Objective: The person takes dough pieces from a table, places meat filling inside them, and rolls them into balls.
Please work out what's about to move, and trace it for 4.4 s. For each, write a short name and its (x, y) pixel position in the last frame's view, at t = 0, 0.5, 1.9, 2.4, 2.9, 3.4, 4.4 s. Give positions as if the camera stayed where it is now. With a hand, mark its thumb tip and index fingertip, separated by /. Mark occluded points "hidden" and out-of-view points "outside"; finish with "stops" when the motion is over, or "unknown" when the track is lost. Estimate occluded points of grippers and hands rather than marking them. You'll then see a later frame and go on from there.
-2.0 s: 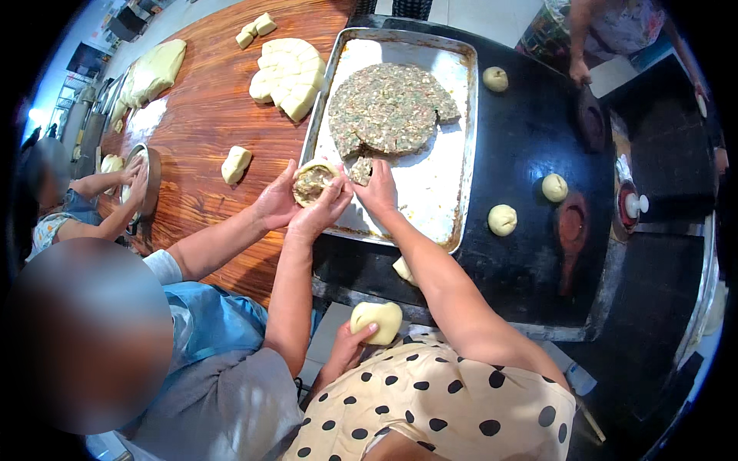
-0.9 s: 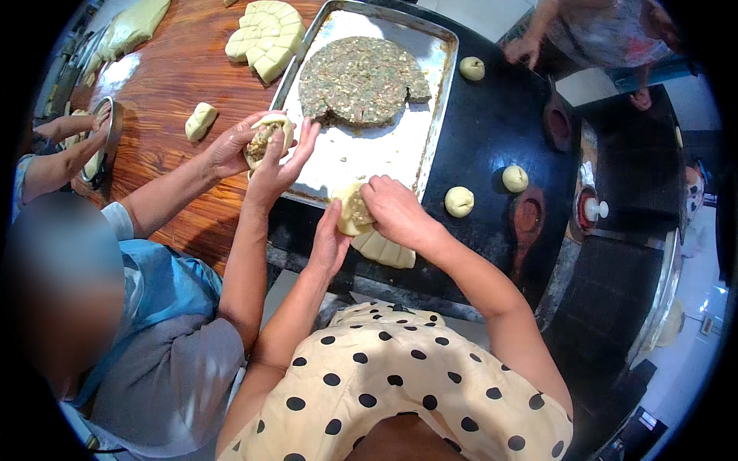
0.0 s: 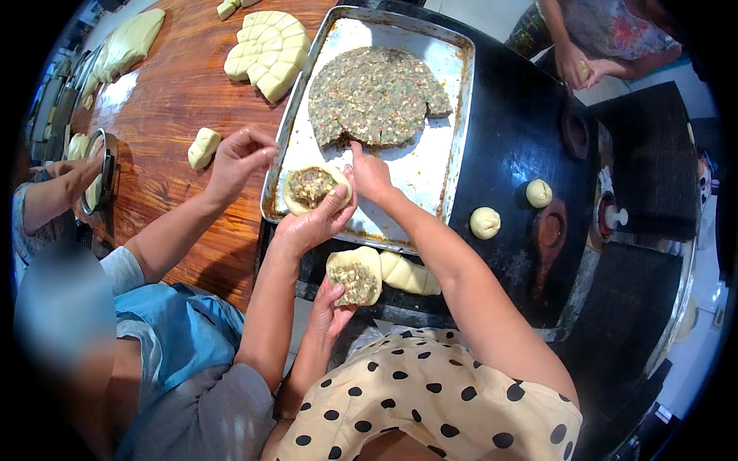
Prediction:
pale yellow dough piece: (355, 274) (354, 285) (353, 283) (421, 287) (458, 286) (480, 286) (473, 275)
chunk of meat filling: (353, 282) (354, 293) (352, 290) (421, 294) (455, 289) (477, 291) (474, 278)
left hand: (341, 287)/(345, 259) (343, 294)/(347, 267) (343, 290)/(350, 263) (413, 300)/(416, 262) (450, 294)/(450, 261) (487, 285)/(479, 260) (493, 261)/(477, 248)
right hand: (346, 169)/(356, 144) (339, 165)/(349, 147) (371, 212)/(374, 203) (446, 293)/(448, 281) (511, 280)/(492, 258) (495, 270)/(480, 260) (498, 245)/(476, 245)

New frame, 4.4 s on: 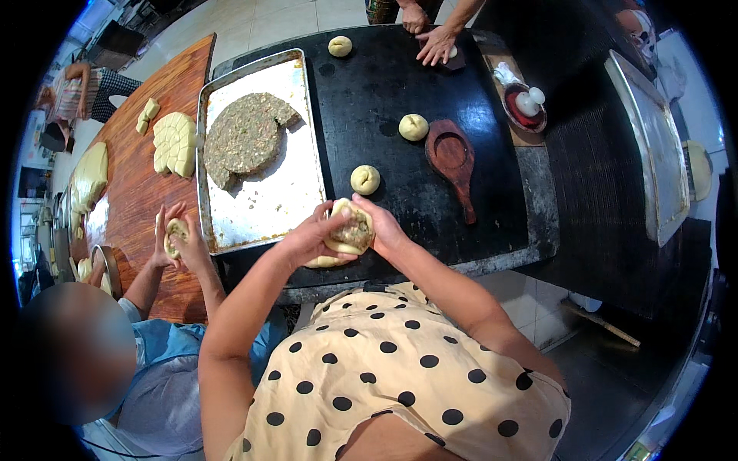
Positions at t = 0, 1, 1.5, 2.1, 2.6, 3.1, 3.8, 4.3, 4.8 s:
pale yellow dough piece: (348, 227) (329, 202) (329, 203) (320, 206) (333, 215) (323, 189) (321, 184) (327, 164) (329, 172)
chunk of meat filling: (351, 229) (331, 209) (333, 205) (319, 206) (332, 209) (323, 190) hidden hidden (329, 168)
left hand: (343, 206)/(347, 204) (305, 189)/(319, 185) (316, 184)/(321, 183) (288, 185)/(311, 181) (317, 181)/(322, 187) (303, 174)/(315, 169) (315, 162)/(328, 168) (309, 155)/(323, 149) (302, 148)/(326, 149)
right hand: (360, 191)/(342, 202) (350, 177)/(336, 168) (347, 167)/(322, 171) (340, 177)/(320, 176) (332, 182)/(321, 193) (327, 164)/(322, 161) (325, 165)/(317, 160) (327, 151)/(326, 141) (350, 137)/(324, 138)

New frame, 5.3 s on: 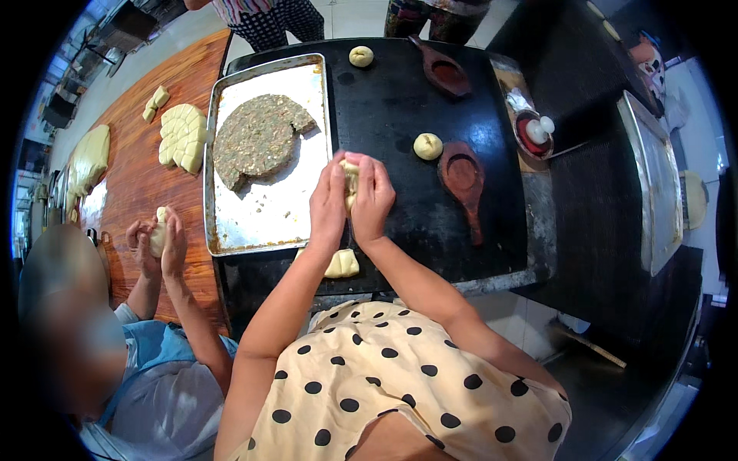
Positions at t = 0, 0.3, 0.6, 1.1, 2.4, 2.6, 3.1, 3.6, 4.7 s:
pale yellow dough piece: (349, 184) (344, 191) (354, 198) (355, 200) (382, 214) (376, 214) (371, 215) (363, 218) (380, 226)
chunk of meat filling: (347, 186) (344, 189) (355, 196) (351, 203) hidden hidden hidden hidden hidden
left hand: (334, 166)/(340, 156) (331, 173)/(343, 170) (336, 179)/(347, 171) (341, 175)/(350, 170) (381, 206)/(385, 184) (363, 197)/(373, 181) (304, 175)/(351, 166) (332, 189)/(360, 182) (355, 185)/(381, 190)
right hand: (368, 160)/(352, 158) (382, 160)/(353, 155) (381, 166)/(349, 174) (337, 223)/(351, 163) (361, 224)/(373, 187) (359, 207)/(365, 182) (359, 209)/(366, 201) (343, 217)/(355, 210) (364, 219)/(358, 190)

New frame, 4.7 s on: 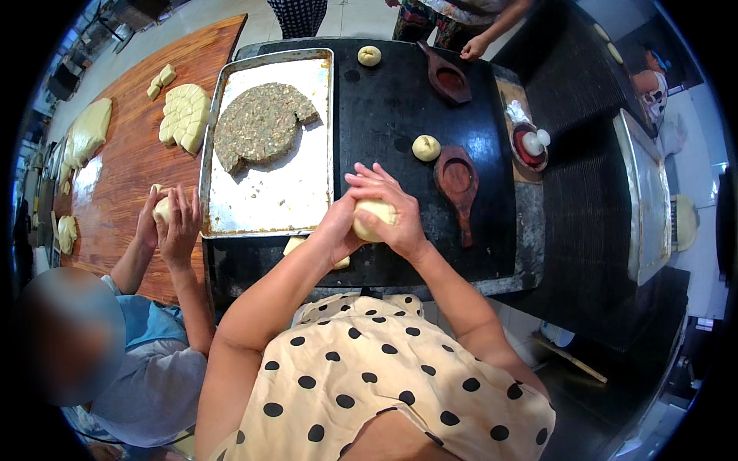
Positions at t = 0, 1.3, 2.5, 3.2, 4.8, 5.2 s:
pale yellow dough piece: (374, 219) (376, 234) (452, 121) stops
pale yellow dough piece: hidden hidden (340, 256) (404, 267) (388, 261) (393, 260)
left hand: (354, 175)/(378, 183) (367, 204)/(379, 202) (321, 273)/(327, 243) (325, 272)/(331, 248) (335, 281)/(339, 264) (346, 281)/(349, 265)
right hand: (361, 207)/(358, 179) (386, 212)/(378, 207) (347, 271)/(339, 239) (399, 256)/(414, 253) (384, 245)/(400, 223) (408, 246)/(423, 231)

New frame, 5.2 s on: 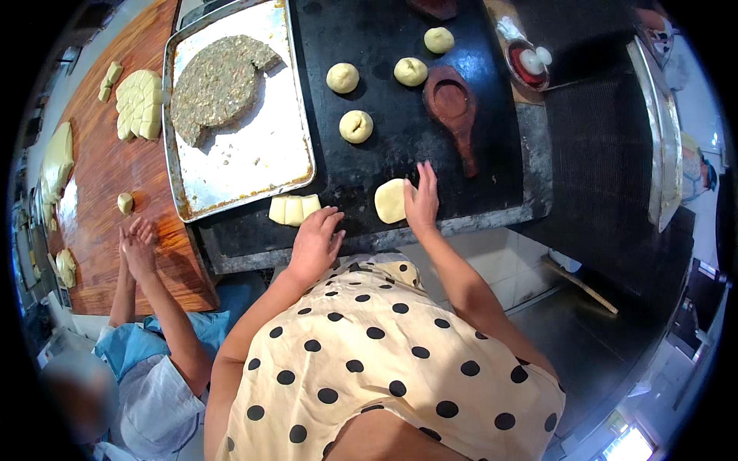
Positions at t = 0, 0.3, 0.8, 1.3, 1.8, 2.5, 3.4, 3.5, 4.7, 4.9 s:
pale yellow dough piece: (391, 201) (395, 201) (349, 230) (279, 239) (278, 243) (283, 243) (263, 212) (260, 192) (271, 174) (275, 175)
chunk of meat filling: hidden hidden hidden hidden (263, 94) (258, 114) (276, 118) (272, 132) (271, 166) (276, 171)
left hand: (341, 234)/(342, 216) (348, 220)/(347, 204) (352, 229)/(355, 202) (261, 240)/(274, 228) (265, 247)/(272, 233) (269, 242)/(280, 230) (247, 211)/(253, 197) (245, 193)/(254, 181) (256, 170)/(257, 147) (257, 171)/(258, 151)
right hand: (406, 183)/(420, 165) (404, 201)/(413, 193) (362, 228)/(360, 216) (267, 90)/(276, 76) (258, 88)/(272, 85) (254, 116)/(264, 104) (277, 132)/(277, 108) (275, 148)/(271, 123) (269, 138)/(260, 138) (273, 142)/(263, 139)

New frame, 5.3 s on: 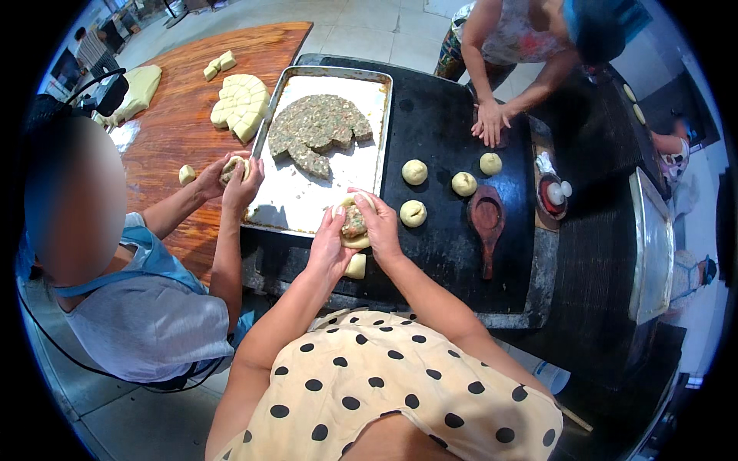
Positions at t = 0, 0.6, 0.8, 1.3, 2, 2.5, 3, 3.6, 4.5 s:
pale yellow dough piece: (354, 221) (358, 234) (347, 219) (344, 232) (333, 238) (339, 224) (348, 223) (354, 218) (357, 208)
chunk of meat filling: (354, 220) (358, 226) (345, 220) (339, 227) (331, 235) (337, 219) (351, 225) (351, 226) (360, 208)
left hand: (339, 207)/(347, 200) (353, 196)/(363, 210) (328, 197)/(345, 197) (328, 209)/(340, 212) (321, 209)/(333, 211) (319, 200)/(336, 196) (346, 204)/(352, 205) (344, 199)/(355, 197) (348, 193)/(350, 185)
right hand: (360, 197)/(349, 191) (365, 203)/(358, 204) (365, 198)/(355, 192) (342, 214)/(338, 206) (335, 212)/(329, 203) (354, 197)/(353, 178) (357, 206)/(351, 197) (355, 201)/(351, 191) (387, 188)/(364, 178)

